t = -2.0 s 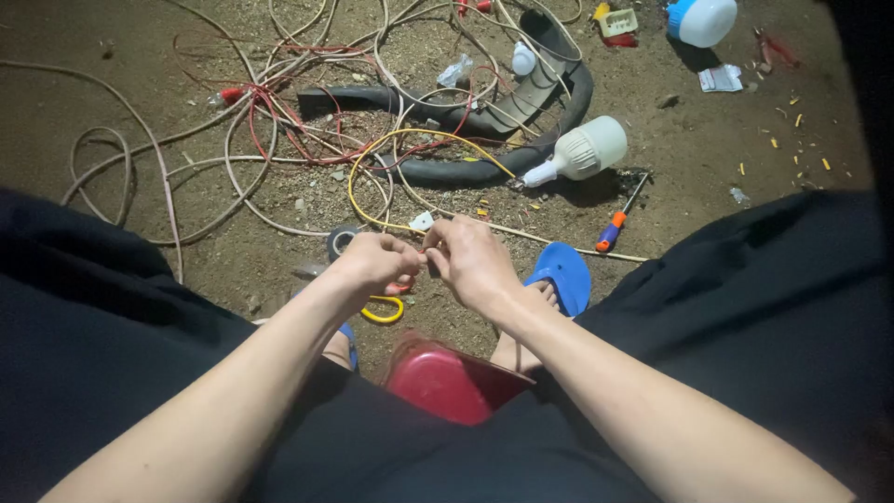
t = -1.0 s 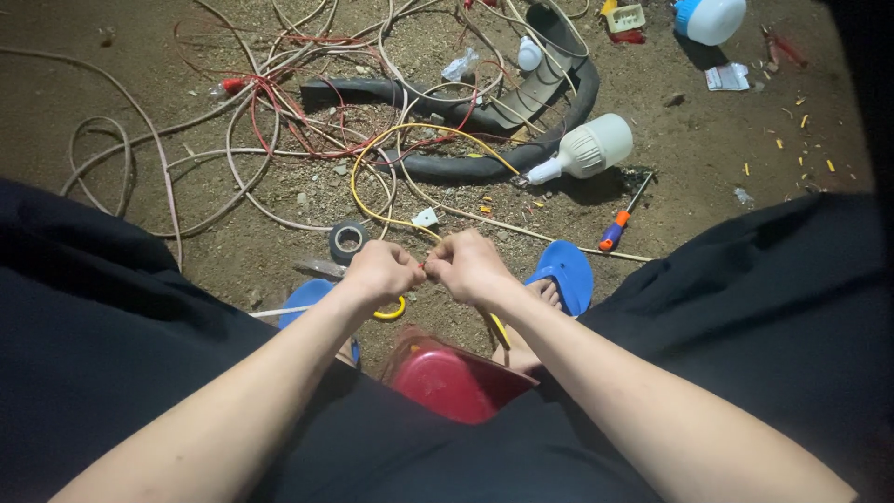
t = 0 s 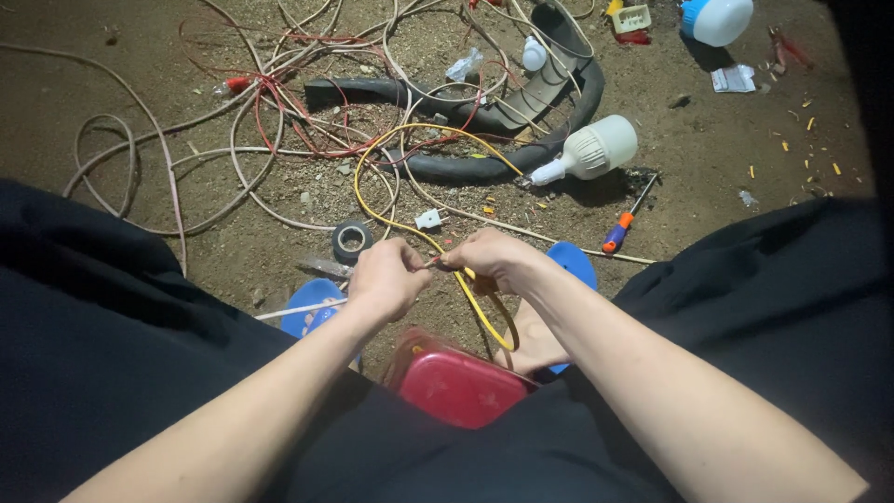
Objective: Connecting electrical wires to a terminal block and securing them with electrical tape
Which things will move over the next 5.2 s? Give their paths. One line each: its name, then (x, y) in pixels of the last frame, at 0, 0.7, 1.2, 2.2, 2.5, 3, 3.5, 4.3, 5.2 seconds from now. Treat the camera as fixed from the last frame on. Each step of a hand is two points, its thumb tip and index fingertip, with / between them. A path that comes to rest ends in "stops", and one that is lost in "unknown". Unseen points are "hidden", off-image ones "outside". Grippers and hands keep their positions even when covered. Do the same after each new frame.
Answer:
yellow wire: (391, 225) (389, 225) (388, 222) (392, 232) (401, 238) (409, 240) (397, 240) (397, 233) (395, 231)
white cable: (293, 312) (291, 317) (292, 309) (283, 311) (276, 317) (280, 329) (263, 333) (265, 324) (268, 322)
left hand: (424, 280)/(415, 278) (436, 274)/(429, 270) (440, 274)/(434, 264) (426, 266)/(417, 254) (419, 270)/(413, 263) (419, 280)/(414, 276) (423, 278)/(418, 273) (441, 284)/(435, 289) (436, 269)/(426, 279)
right hand: (449, 262)/(452, 266) (440, 271)/(453, 268) (441, 256)/(462, 260) (434, 245)/(454, 253) (427, 256)/(446, 257) (428, 263)/(450, 257) (430, 264)/(444, 261) (439, 267)/(456, 268) (445, 255)/(456, 260)

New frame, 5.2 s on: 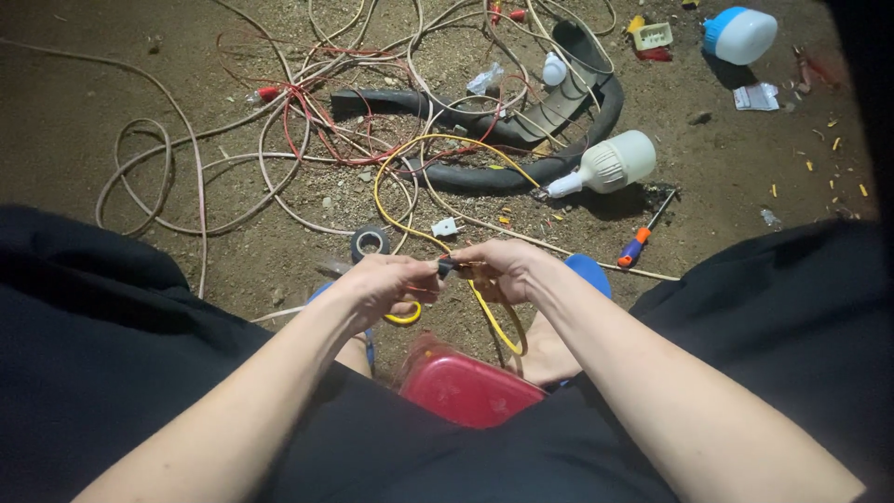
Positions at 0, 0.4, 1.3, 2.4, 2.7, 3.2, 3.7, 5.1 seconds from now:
yellow wire: (405, 231) (404, 231) (407, 229) (401, 231) (404, 228) (382, 207) (376, 191) (377, 199)
white cable: (279, 313) (287, 312) (296, 305) (278, 307) (273, 315) (411, 247) (370, 283) (274, 295)
strip of black electrical tape: (444, 268) (445, 269) (445, 267) (440, 269) (440, 267) (441, 238) (425, 213) (450, 225)
left hand: (443, 267)/(433, 277) (446, 288)/(441, 288) (439, 268)/(432, 271) (447, 255)/(442, 267) (449, 252)/(443, 261) (426, 212)/(429, 221) (411, 200)/(411, 213) (439, 237)/(440, 222)
right hand: (454, 255)/(464, 260) (450, 255)/(463, 262) (453, 250)/(464, 252) (459, 249)/(467, 253) (457, 258)/(460, 258) (456, 245)/(452, 242) (440, 248)/(448, 250) (454, 219)/(464, 227)

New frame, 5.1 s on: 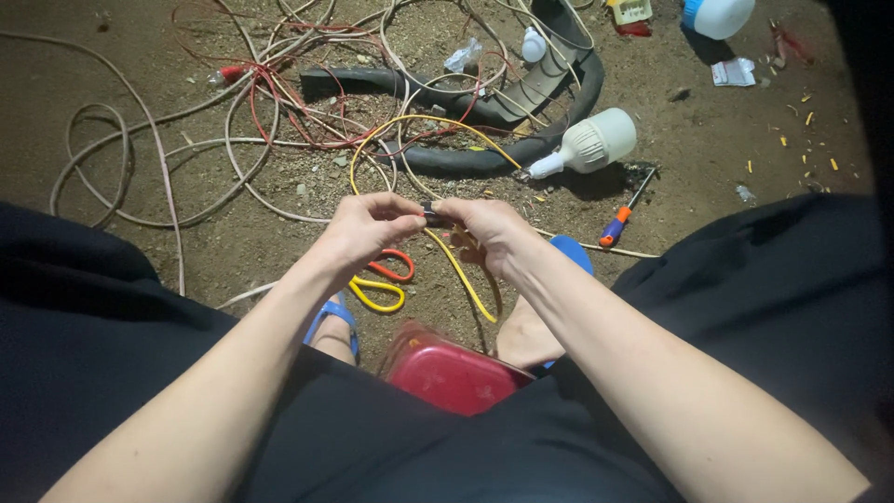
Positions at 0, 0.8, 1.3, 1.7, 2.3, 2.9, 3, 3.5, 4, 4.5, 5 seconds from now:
yellow wire: (355, 190) (354, 196) (353, 194) (353, 194) (360, 202) (358, 206) (358, 206) (369, 213) (383, 218) (384, 216) (373, 210)
white cable: (249, 293) (256, 283) (256, 283) (256, 282) (257, 286) (255, 297) (255, 299) (253, 303) (259, 302) (262, 306) (260, 295)
strip of black electrical tape: (432, 215) (428, 223) (439, 232) (434, 233) (431, 227) hidden hidden hidden hidden hidden (430, 251)
left hand: (421, 228)/(421, 213) (422, 234)/(426, 207) (428, 234)/(430, 223) (423, 236)/(426, 227) (417, 231)/(414, 228) (412, 239)/(405, 239) (411, 236)/(403, 241) (412, 251)/(409, 257) (414, 261)/(415, 255) (416, 263)/(409, 260) (417, 254)/(419, 253)
right hand: (436, 209)/(447, 217) (435, 221)/(450, 225) (445, 222)/(453, 226) (440, 223)/(451, 233) (442, 233)/(452, 242) (431, 245)/(427, 231) (429, 244)/(422, 230) (434, 249)/(434, 248) (432, 254)/(438, 266) (429, 262)/(431, 255) (431, 256)/(441, 261)

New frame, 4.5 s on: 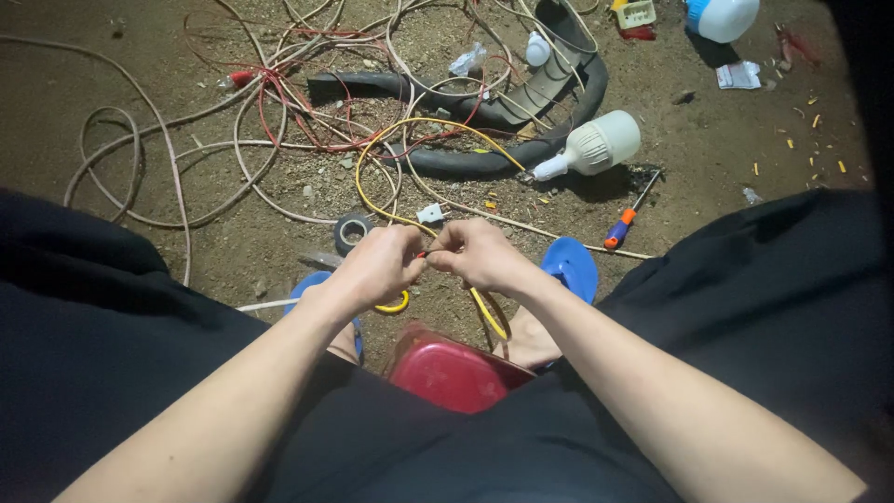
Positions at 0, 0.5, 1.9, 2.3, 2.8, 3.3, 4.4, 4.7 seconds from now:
white cable: (268, 305) (267, 294) (270, 300) (275, 304) (281, 302) (287, 293) stops
strip of black electrical tape: hidden (433, 251) (428, 265) (437, 266) (444, 263) (445, 248) (437, 224) (439, 229)
left hand: (419, 263)/(413, 260) (421, 254)/(423, 254) (413, 259)/(416, 258) (425, 264)/(423, 264) (444, 266)/(430, 273) (439, 262)/(430, 261) (436, 238)/(434, 240) (440, 238)/(438, 241)
right hand: (432, 263)/(435, 256) (435, 257)/(445, 262) (429, 255)/(425, 241) (437, 258)/(439, 240) (443, 255)/(444, 237) (444, 240)/(442, 226) (447, 231)/(437, 192) (449, 229)/(435, 184)

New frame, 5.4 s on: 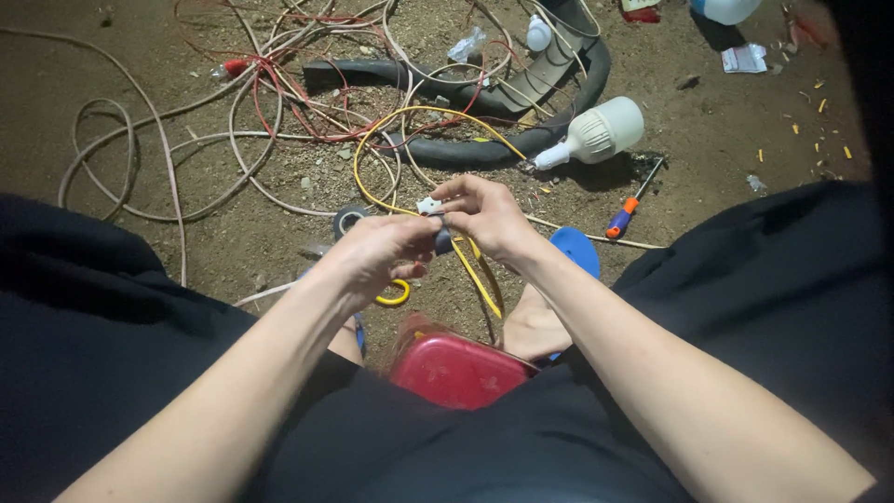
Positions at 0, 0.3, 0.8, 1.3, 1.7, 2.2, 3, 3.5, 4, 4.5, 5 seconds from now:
yellow wire: (386, 207) (365, 191) (353, 166) (373, 196) (374, 196) (371, 196) (374, 198) (365, 194) (368, 196) (367, 195) (356, 177)
white cable: (265, 293) (386, 233) (349, 267) (260, 294) (257, 293) (249, 298) (246, 300) (238, 300) (233, 298) (260, 282) (265, 270)
strip of black electrical tape: (443, 239) (418, 219) (411, 197) (433, 203) (432, 204) (435, 224) (421, 218) (410, 218) (416, 222) (419, 224) (422, 227)
left hand: (443, 223)/(438, 234) (411, 198)/(402, 208) (386, 167)/(399, 175) (431, 238)/(424, 229) (426, 237)/(420, 229) (431, 231)/(422, 229) (416, 220)/(410, 231) (403, 214)/(400, 225) (422, 231)/(409, 233) (414, 242)/(413, 239) (414, 221)/(415, 207)
right hand: (445, 221)/(435, 187) (434, 245)/(424, 221) (418, 234)/(419, 232) (431, 213)/(436, 220) (440, 212)/(436, 219) (442, 215)/(462, 185) (425, 236)/(429, 177) (420, 224)/(412, 212) (423, 225)/(424, 221) (432, 230)/(431, 229) (424, 221)/(428, 241)

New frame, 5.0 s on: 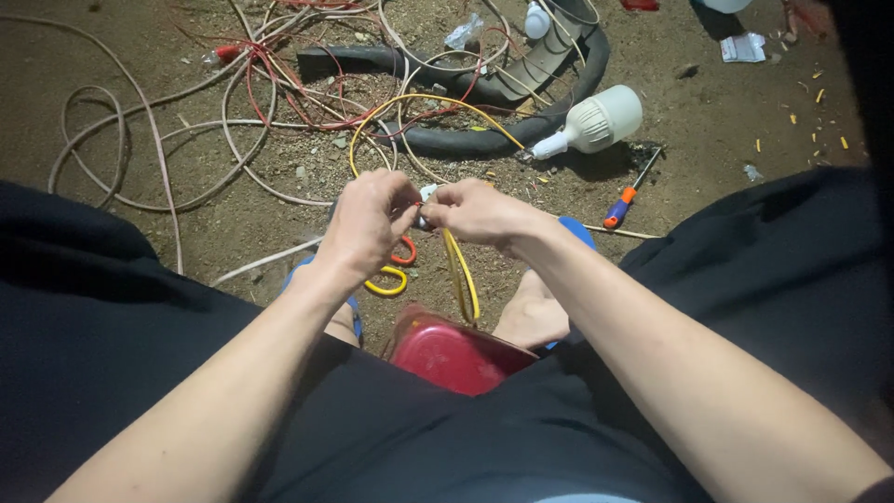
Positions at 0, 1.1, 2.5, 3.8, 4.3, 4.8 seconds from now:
yellow wire: (353, 168) (385, 199) stops
white cable: (263, 261) (272, 274) (278, 287) (272, 300) (262, 303) hidden
strip of black electrical tape: (420, 218) (438, 213) (442, 234) (433, 263) (422, 250) (425, 233)
left hand: (411, 213)/(413, 199) (437, 226)/(424, 233) (432, 235)/(425, 241) (438, 241)/(431, 248) (421, 231)/(413, 242) (394, 202)/(413, 230)
right hand: (423, 212)/(426, 233) (444, 202)/(442, 213) (445, 220)/(442, 226) (437, 239)/(441, 246) (433, 254)/(425, 245) (432, 249)/(435, 264)

